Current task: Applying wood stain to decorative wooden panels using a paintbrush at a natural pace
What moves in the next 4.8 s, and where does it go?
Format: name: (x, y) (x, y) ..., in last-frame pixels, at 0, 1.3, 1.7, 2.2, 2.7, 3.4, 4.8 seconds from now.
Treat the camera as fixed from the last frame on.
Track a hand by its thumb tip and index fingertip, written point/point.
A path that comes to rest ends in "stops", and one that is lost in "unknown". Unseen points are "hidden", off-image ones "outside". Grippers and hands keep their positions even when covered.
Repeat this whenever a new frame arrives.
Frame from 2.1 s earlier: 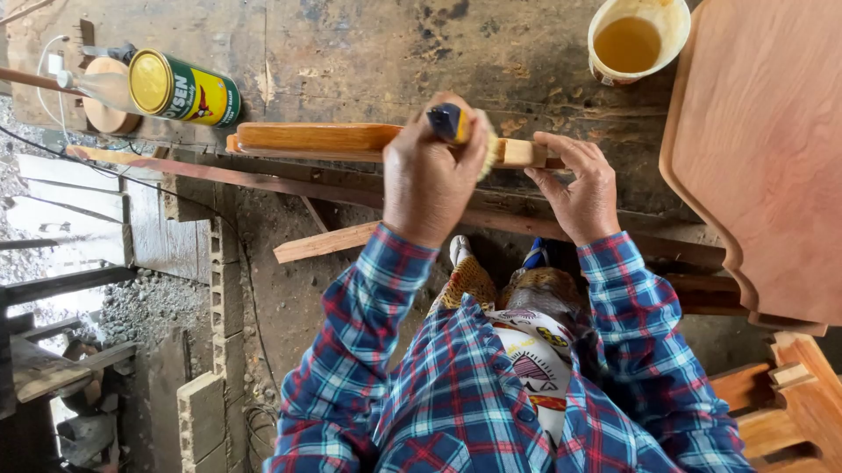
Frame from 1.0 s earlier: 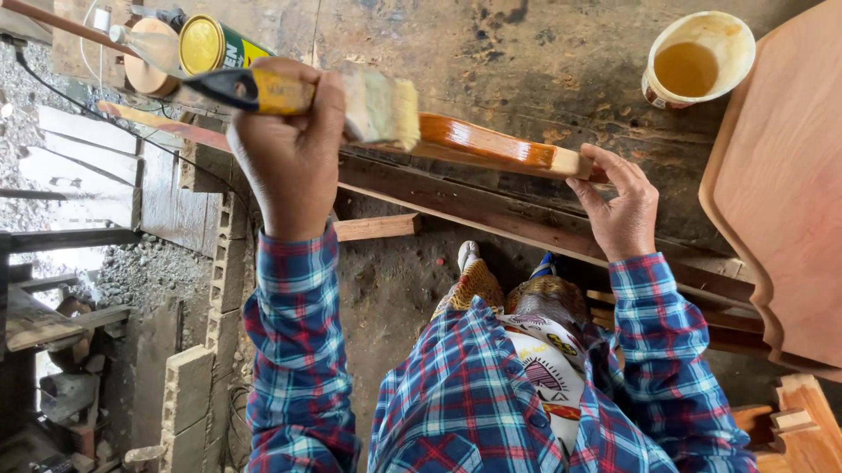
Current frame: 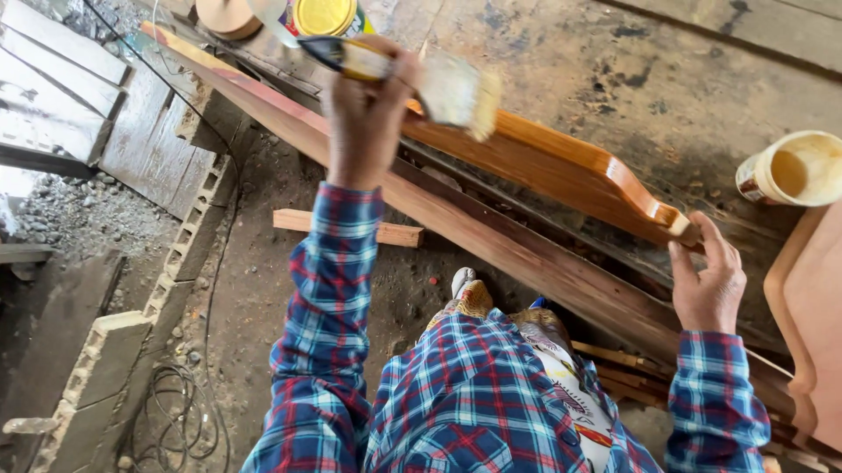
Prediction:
paintbrush with yellow and dark blue handle: (408, 81) (357, 90) (337, 94) (427, 117) (718, 195) (747, 195) (793, 207)
glossy stained curved wooden panel: (526, 158) (556, 168) (553, 166) (527, 156) (535, 151) (555, 165) (565, 169)
left hand: (411, 61)/(409, 63) (369, 73)/(368, 90) (342, 76)/(343, 85) (438, 104)/(437, 107) (750, 186)/(728, 203) (768, 188)/(754, 189) (802, 195)/(796, 205)
right hand: (677, 246)/(695, 216) (680, 246)/(699, 212) (682, 245)/(698, 212) (682, 241)/(697, 211) (685, 243)/(720, 211) (681, 250)/(697, 238) (690, 250)/(703, 237)

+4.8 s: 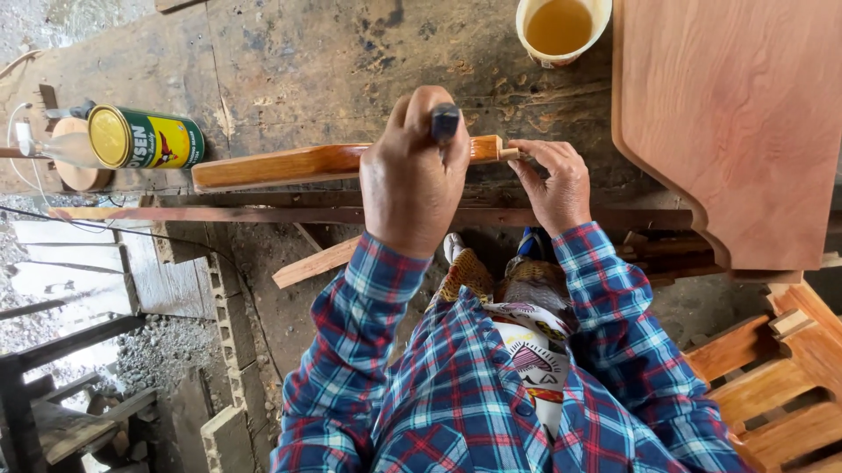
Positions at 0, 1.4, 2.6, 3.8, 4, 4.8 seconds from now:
paintbrush with yellow and dark blue handle: (446, 126) (436, 228) (197, 309) (223, 208) stops
glossy stained curved wooden panel: (345, 162) (328, 155) (344, 154) stops
left hand: (447, 110)/(446, 123) (454, 229)/(447, 226) (190, 301)/(193, 296) (218, 190)/(210, 175) stops
right hand: (512, 160)/(513, 143) (513, 156)/(512, 141) (516, 153)/(518, 136) (523, 160)/(528, 129) (529, 156)/(536, 125) (524, 161)/(535, 128)

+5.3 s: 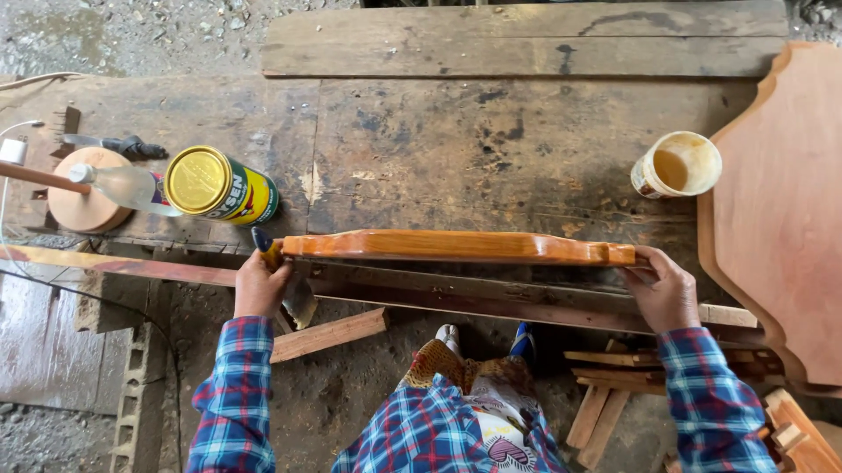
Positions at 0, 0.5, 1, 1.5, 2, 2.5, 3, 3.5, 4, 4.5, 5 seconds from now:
paintbrush with yellow and dark blue handle: (283, 273) (283, 275) (279, 276) (274, 273) (269, 285) (270, 288) (282, 278) (338, 258) (480, 321) (608, 402) (688, 435)
glossy stained curved wooden panel: (454, 247) (453, 247) (459, 247) (459, 230) (465, 232) (486, 251) (524, 286) (600, 387) outside outside outside
left hand: (289, 264)/(286, 243) (287, 269)/(282, 257) (284, 271)/(271, 259) (287, 270)/(273, 259) (282, 280)/(272, 263) (288, 289)/(279, 265) (304, 268)/(300, 249) (353, 273)/(363, 251) (483, 333)/(491, 319) (605, 417)/(602, 408) (689, 447)/(682, 437)
right hand: (618, 272)/(628, 252) (619, 272)/(629, 255) (613, 269)/(622, 253) (616, 249)/(628, 232) (632, 257)/(638, 237) (655, 282)/(664, 261) (701, 332)/(718, 311) (719, 471)/(740, 458) outside outside outside

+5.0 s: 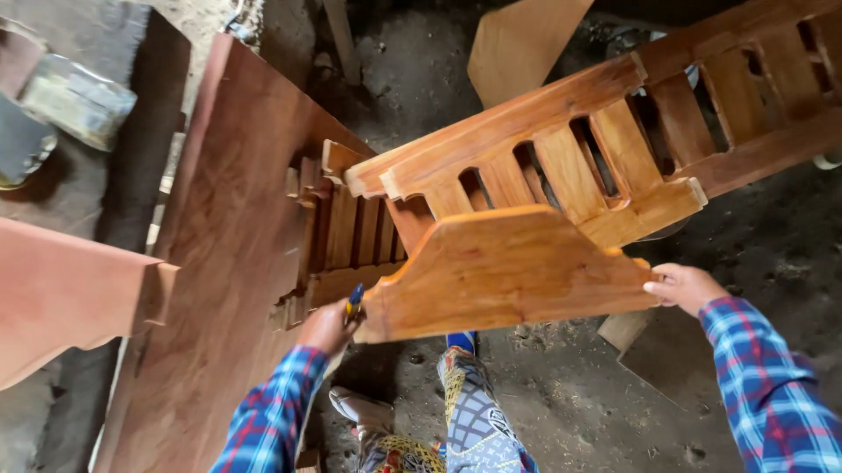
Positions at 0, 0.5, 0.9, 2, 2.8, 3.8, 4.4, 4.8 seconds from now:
paintbrush with yellow and dark blue handle: (351, 313) (365, 283) (365, 279) outside outside outside (125, 465) outside
glossy stained curved wooden panel: (507, 273) (514, 258) (521, 254) (473, 216) stops
pale pinkish curved wooden panel: (59, 296) (59, 296) (59, 296) (59, 296) outside (76, 340) (77, 336) (81, 391)
left hand: (360, 320)/(358, 314) (378, 291)/(369, 285) (376, 289)/(371, 275) outside outside (89, 453)/(112, 469) (135, 437)/(148, 466) outside
right hand: (646, 287)/(649, 274) (654, 271)/(652, 262) (677, 276)/(679, 253) (119, 298)/(126, 293) (126, 296)/(154, 282) (234, 420)/(242, 373) (53, 343)/(82, 320) (122, 426)/(119, 395)

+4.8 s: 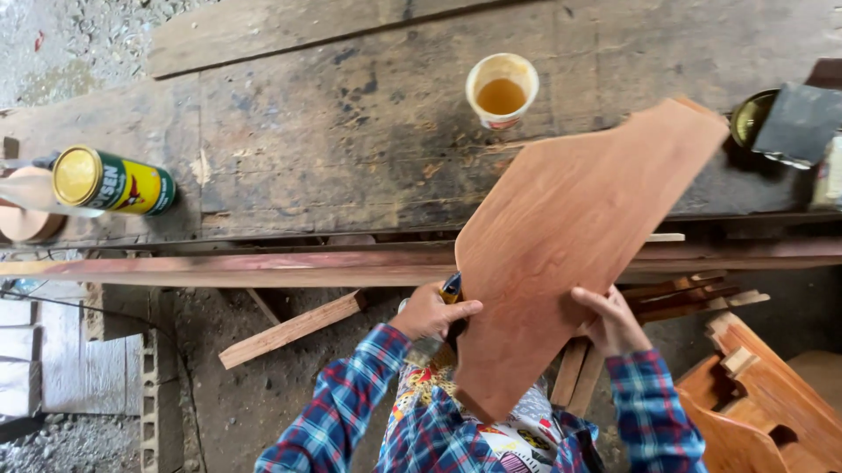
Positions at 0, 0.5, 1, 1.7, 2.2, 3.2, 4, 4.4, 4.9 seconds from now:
paintbrush with yellow and dark blue handle: (451, 292) (147, 293) (36, 318) (21, 324) (89, 292) (325, 226) (325, 194) (346, 189) (400, 198)
pale pinkish curved wooden panel: (568, 236) (457, 253) (362, 228) (319, 183) stops
white plastic cup of stain: (501, 91) (501, 91) (501, 91) (501, 91) (501, 91) (504, 94) (562, 87) stops
left hand: (479, 309)/(461, 310) (214, 283)/(213, 265) (6, 307)/(69, 311) outside/(54, 315) (91, 283)/(98, 282) (332, 215)/(327, 216) (336, 185)/(338, 187) (356, 181)/(355, 182) (408, 192)/(403, 187)
right hand: (570, 290)/(576, 267) (408, 303)/(418, 285) (316, 265)/(323, 267) (270, 223)/(278, 226) (329, 229)/(332, 252) (473, 134)/(554, 78) (540, 118)/(622, 70) (562, 163)/(629, 120) (483, 225)/(478, 209)

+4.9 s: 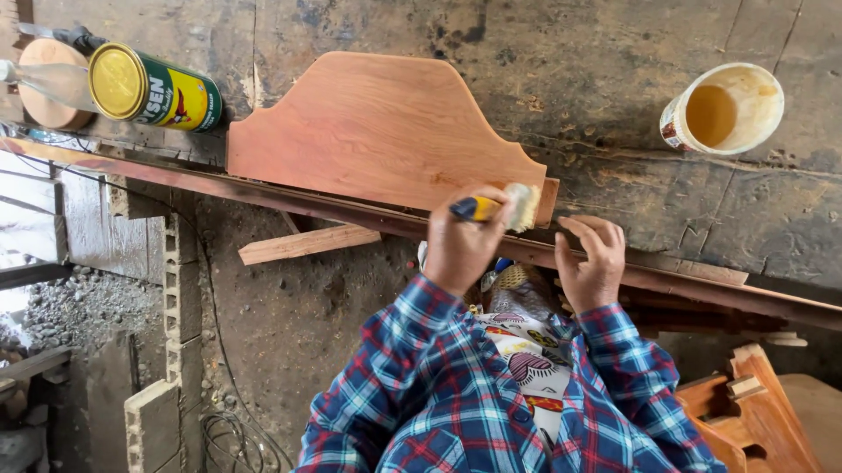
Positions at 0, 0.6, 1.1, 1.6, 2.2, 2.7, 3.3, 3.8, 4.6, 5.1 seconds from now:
paintbrush with yellow and dark blue handle: (497, 208) (502, 202) (408, 196) (388, 195) (469, 214) (455, 219) (446, 195) (417, 142) (420, 131) (472, 162)
left hand: (507, 202)/(505, 198) (514, 198)/(510, 194) (427, 188)/(426, 189) (404, 190)/(401, 191) (480, 211)/(477, 210) (467, 214)/(461, 214) (463, 187)/(458, 189) (438, 138)/(428, 137) (443, 125)/(437, 127) (494, 156)/(484, 153)
right hand: (562, 232)/(564, 216) (561, 229)/(551, 221) (562, 231)/(551, 218) (562, 232)/(546, 222) stops

